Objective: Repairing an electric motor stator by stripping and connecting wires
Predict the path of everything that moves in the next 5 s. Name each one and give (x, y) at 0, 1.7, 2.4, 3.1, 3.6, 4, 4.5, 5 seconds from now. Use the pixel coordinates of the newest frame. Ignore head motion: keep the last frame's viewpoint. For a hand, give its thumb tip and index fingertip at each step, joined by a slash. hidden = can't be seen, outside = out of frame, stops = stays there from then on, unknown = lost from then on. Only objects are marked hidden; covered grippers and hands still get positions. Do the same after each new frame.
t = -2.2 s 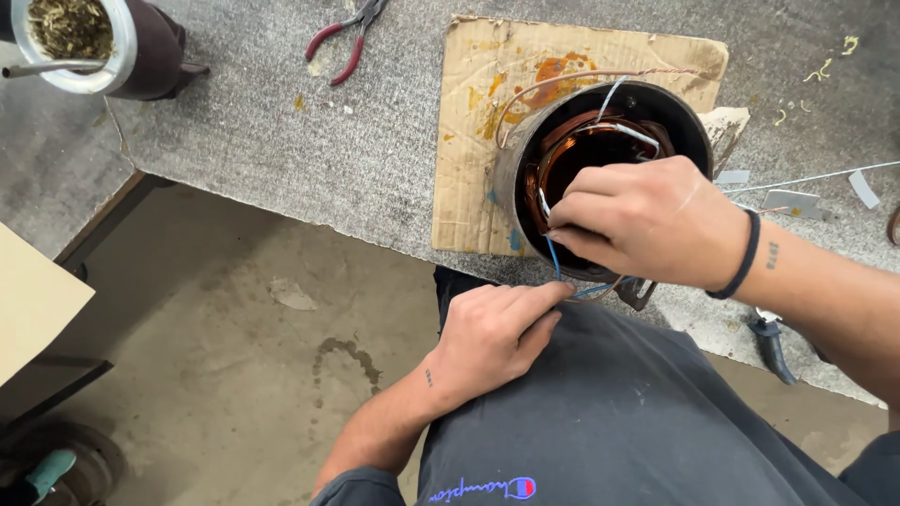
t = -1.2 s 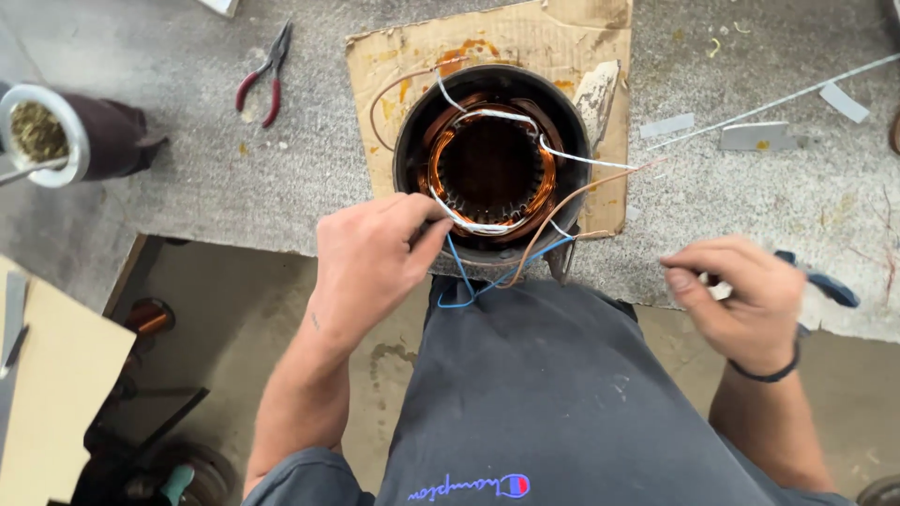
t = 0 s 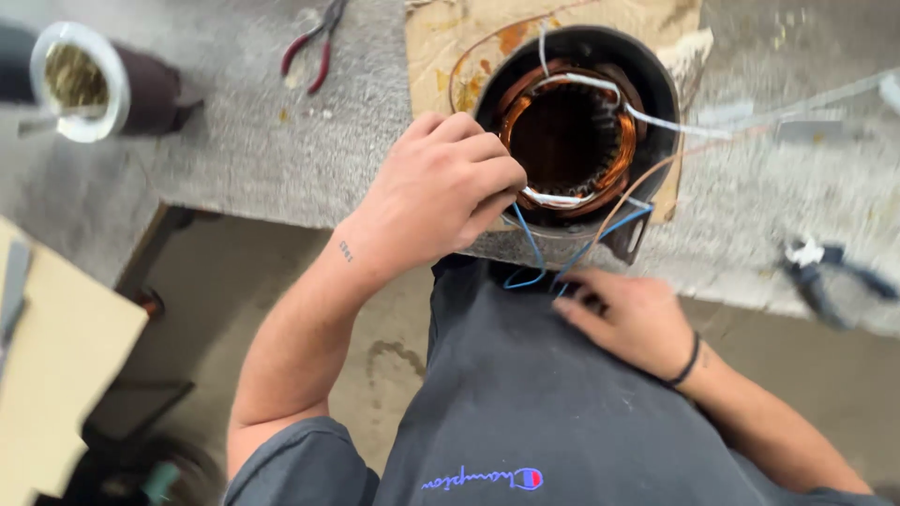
blue lead wire: (532, 281) (576, 138) (607, 229) (589, 295) (524, 276) (546, 281) (541, 277) (514, 283)
left hand: (518, 189)/(513, 184) (496, 187)/(469, 182) (501, 208)/(469, 182) (522, 185)/(493, 192) (532, 172)/(521, 176) (469, 218)/(470, 201) (530, 288)/(524, 269) (490, 312)/(497, 299)
right hand: (562, 305)/(565, 291) (649, 84)/(642, 66) (653, 179)/(639, 121) (630, 352)/(606, 309) (531, 291)/(544, 283) (560, 319)/(549, 282) (544, 313)/(539, 305) (530, 319)/(538, 311)

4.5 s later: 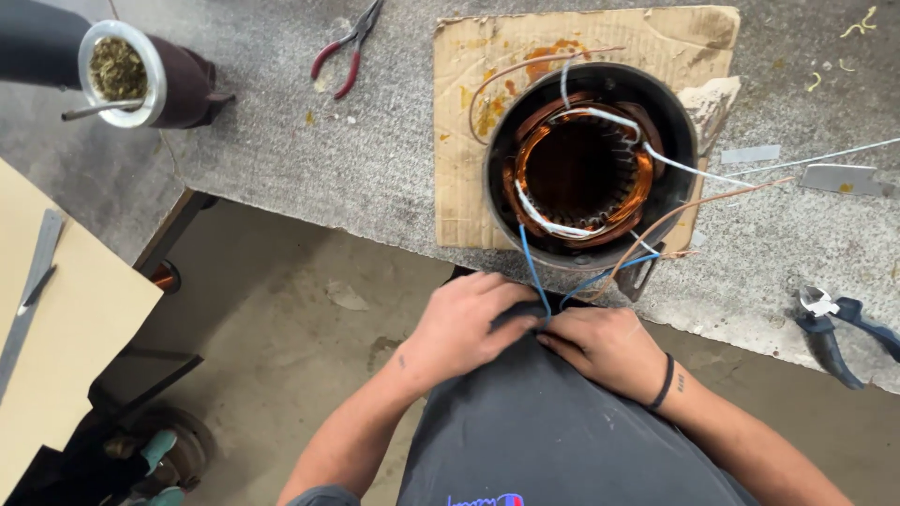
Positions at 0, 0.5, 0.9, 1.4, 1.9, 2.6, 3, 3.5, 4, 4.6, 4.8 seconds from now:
blue lead wire: (546, 309) (528, 311) (484, 319) (411, 288) (422, 291) (323, 198) (315, 250) (403, 275) (612, 302) (577, 309) (549, 302)
left hand: (534, 319)/(530, 299) (493, 335)/(501, 323) (435, 316)/(451, 309) (332, 312)/(345, 295) (263, 433)/(302, 405) (261, 260)/(259, 264) (367, 312)/(356, 319) (423, 344)/(426, 313) (477, 271)/(483, 263) (496, 252)/(496, 244) (472, 266)/(463, 271)
right hand: (546, 341)/(543, 332) (531, 348)/(540, 339) (526, 226)/(511, 213) (524, 220)/(539, 219) (531, 225)/(544, 217) (507, 216)/(504, 193) (368, 284)/(357, 257) (392, 272)/(427, 245) (585, 199)/(585, 191) (509, 220)/(526, 209) (516, 238)/(524, 204)

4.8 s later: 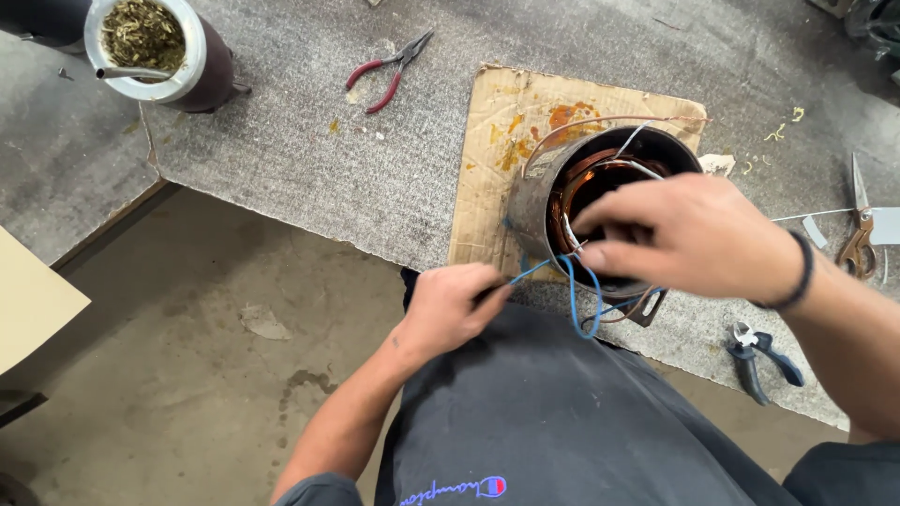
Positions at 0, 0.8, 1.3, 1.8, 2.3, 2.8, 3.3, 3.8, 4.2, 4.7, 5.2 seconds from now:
blue lead wire: (582, 323) (477, 307) (469, 310) (454, 310) (544, 265) (551, 261) (549, 267) (513, 310) stops
left hand: (507, 287)/(495, 292) (411, 347)/(402, 352) (386, 352)/(370, 363) (378, 376)/(377, 381) (537, 269)/(529, 262) (543, 261)/(535, 261) (548, 261)/(534, 257) (543, 240)/(537, 242) (553, 223)/(549, 218) (706, 126)/(711, 108) (702, 107)/(711, 108)
right hand: (586, 261)/(582, 233) (568, 273)/(569, 259) (563, 267)/(569, 249) (581, 254)/(581, 240) (568, 247)/(574, 246) (581, 234)/(584, 232) (618, 257)/(619, 241) (699, 305)/(696, 304) (650, 317)/(648, 310) (669, 311)/(667, 304) (659, 310)/(656, 304)

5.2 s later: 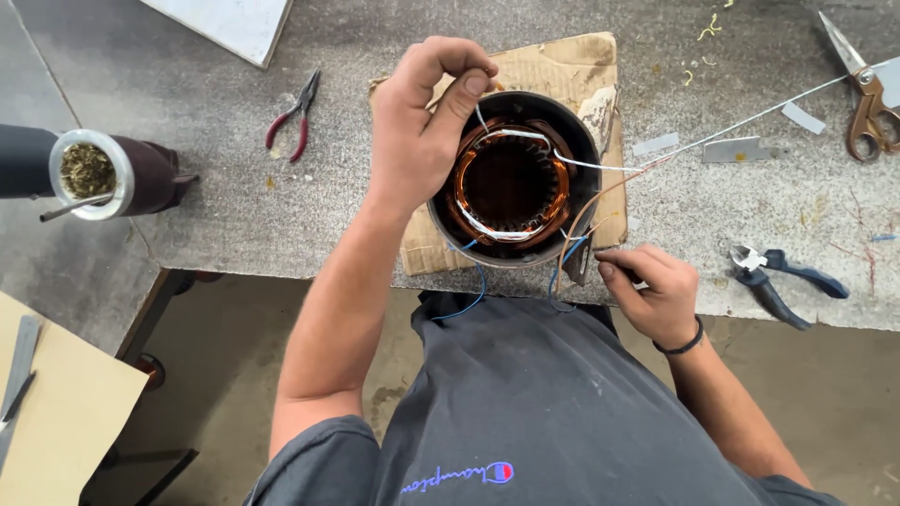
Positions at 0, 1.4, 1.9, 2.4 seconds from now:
electric motor stator in round metal housing: (513, 180) (539, 194) (643, 348) outside
blue lead wire: (478, 298) (469, 282) (488, 365) outside
left hand: (480, 73)/(487, 71) (458, 137)/(490, 74) (589, 382)/(717, 261) outside
right hand: (603, 263)/(599, 258) (592, 209)/(569, 159) (684, 358)/(660, 306) outside

